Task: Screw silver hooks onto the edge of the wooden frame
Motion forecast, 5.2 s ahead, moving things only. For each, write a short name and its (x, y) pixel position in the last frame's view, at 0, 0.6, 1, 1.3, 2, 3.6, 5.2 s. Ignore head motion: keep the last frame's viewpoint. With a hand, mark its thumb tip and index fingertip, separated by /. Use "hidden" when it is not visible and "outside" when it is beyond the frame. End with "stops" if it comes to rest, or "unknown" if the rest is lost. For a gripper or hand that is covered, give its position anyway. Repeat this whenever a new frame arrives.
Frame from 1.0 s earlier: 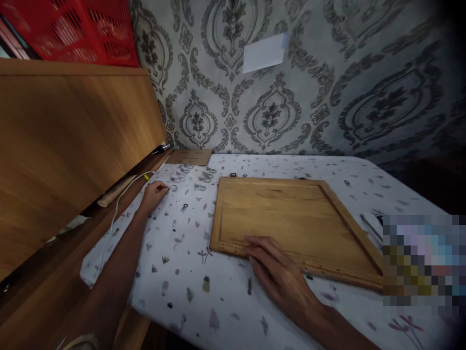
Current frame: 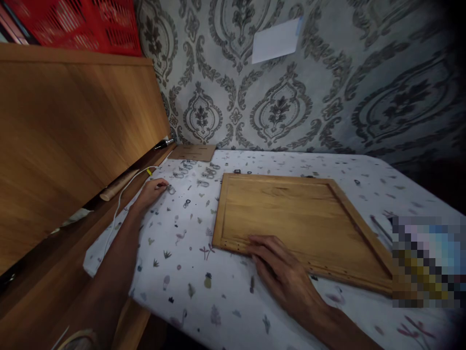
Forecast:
silver metal hook: (170, 189) (194, 187) (246, 233) (257, 258) (232, 262) (227, 251) (226, 250)
yellow and black screwdriver: (409, 262) (409, 262) (409, 262) (409, 262) (409, 262) (431, 276) (294, 282)
left hand: (169, 186)/(169, 182) (193, 187)/(190, 189) (246, 231)/(242, 230) (242, 240)/(242, 241) (222, 235)/(231, 240) (223, 262)/(231, 243) (228, 265)/(231, 245)
right hand: (258, 254)/(246, 252) (257, 254)/(245, 245) (261, 250)/(256, 231) (261, 249)/(255, 251) (228, 264)/(233, 271) (446, 289)/(433, 277) (274, 276)/(274, 279)

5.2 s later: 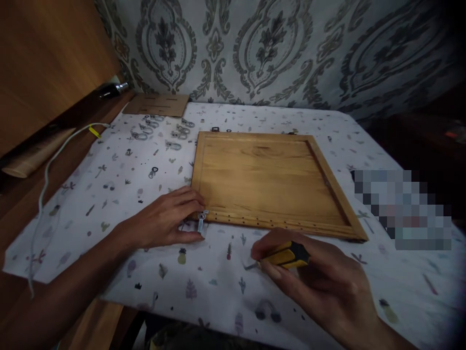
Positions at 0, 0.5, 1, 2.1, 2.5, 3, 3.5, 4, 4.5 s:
yellow and black screwdriver: (282, 257) hidden hidden (225, 246) (225, 246) (225, 246) (225, 246) (225, 246) (228, 244)
left hand: (204, 239)/(207, 216) (203, 239)/(208, 215) (205, 237)/(207, 215) (199, 235)/(208, 208) (194, 213)/(201, 213) (207, 246)/(204, 208) (207, 235)/(203, 213) (207, 232)/(201, 217) (205, 230)/(201, 219)

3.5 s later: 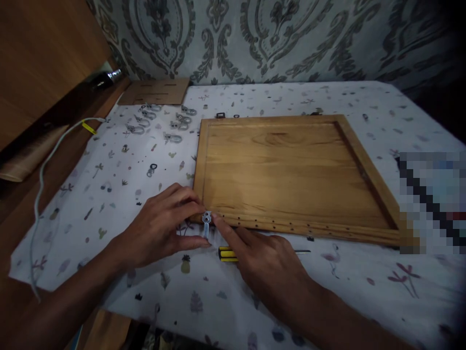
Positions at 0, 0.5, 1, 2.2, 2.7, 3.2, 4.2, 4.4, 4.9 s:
yellow and black screwdriver: (233, 254) (233, 254) (238, 252) (270, 224) (259, 228) (256, 225) (258, 219) (258, 220) (252, 224)
left hand: (212, 243)/(207, 216) (212, 240)/(205, 221) (210, 237)/(204, 223) (209, 237)/(207, 222) (210, 236)/(206, 221) (208, 237)/(206, 214) (209, 240)/(207, 219) (209, 241)/(205, 220) (134, 167)/(140, 169)
right hand: (250, 245)/(216, 216) (251, 246)/(216, 217) (249, 243)/(213, 216) (246, 220)/(239, 221) (225, 223)/(232, 226) (221, 219)/(230, 225) (229, 212)/(232, 220) (228, 211)/(232, 221) (226, 213)/(230, 224)

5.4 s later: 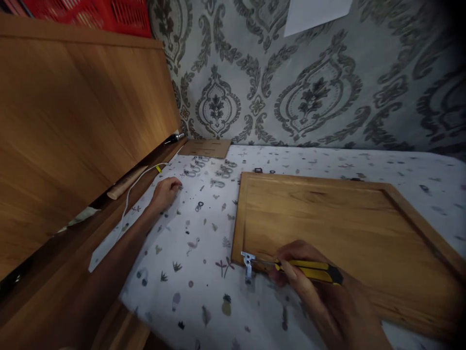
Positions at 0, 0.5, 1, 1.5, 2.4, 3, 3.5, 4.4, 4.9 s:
silver metal hook: (248, 264) (248, 264) (248, 264) (248, 264) (248, 264) (252, 269) (253, 270) (257, 269) (259, 269)
yellow and black screwdriver: (304, 269) (305, 271) (308, 278) (313, 278) (319, 275) (321, 276) stops
small screw: hidden hidden (211, 204) (244, 241) (253, 253) (254, 254) stops
left hand: (183, 185)/(180, 183) (185, 188)/(181, 186) (211, 202)/(206, 198) (245, 247)/(243, 238) (257, 250)/(250, 252) (260, 252)/(250, 256) (257, 254)/(253, 262) (253, 257)/(252, 255) (252, 257)/(254, 258)
right hand: (282, 258)/(280, 272) (284, 259)/(282, 272) (285, 264)/(283, 272) (283, 263)/(286, 271) (291, 262)/(289, 271) (297, 262)/(291, 272) (294, 263)/(290, 273) (292, 266)/(291, 274) (291, 265)/(292, 275)

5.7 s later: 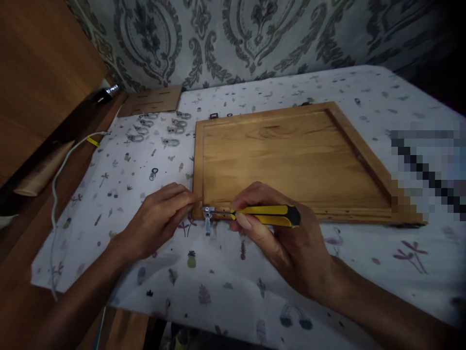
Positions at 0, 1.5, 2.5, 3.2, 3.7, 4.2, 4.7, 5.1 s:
left hand: (191, 204)/(202, 203) (207, 208)/(210, 209) (210, 237)/(210, 208) (210, 235)/(211, 209) (208, 234)/(208, 212) (205, 232)/(201, 209) (206, 235)/(208, 211) (209, 235)/(212, 205)

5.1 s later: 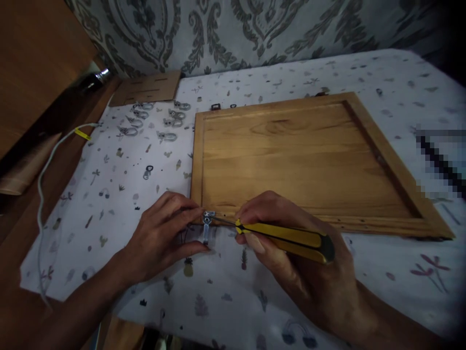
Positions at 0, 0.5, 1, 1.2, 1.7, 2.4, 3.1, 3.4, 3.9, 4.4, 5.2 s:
yellow and black screwdriver: (278, 237) (276, 242) (276, 218) (265, 218) (248, 215) (208, 200) (197, 192) (210, 196) (210, 195) (207, 193) (205, 202)
left hand: (207, 245)/(210, 212) (206, 243)/(211, 216) (207, 244)/(207, 219) (207, 246)/(205, 222) (207, 246)/(205, 222) (207, 246)/(205, 223) (207, 245)/(204, 224) (207, 246)/(206, 221) stops
right hand: (240, 230)/(243, 232) (234, 230)/(237, 232) (241, 212)/(239, 220) (230, 214)/(230, 218) (207, 218)/(226, 223) (174, 210)/(210, 220) (176, 211)/(183, 178) (168, 222)/(230, 191) (174, 223)/(223, 186) (178, 217)/(217, 190) (181, 220)/(208, 202)

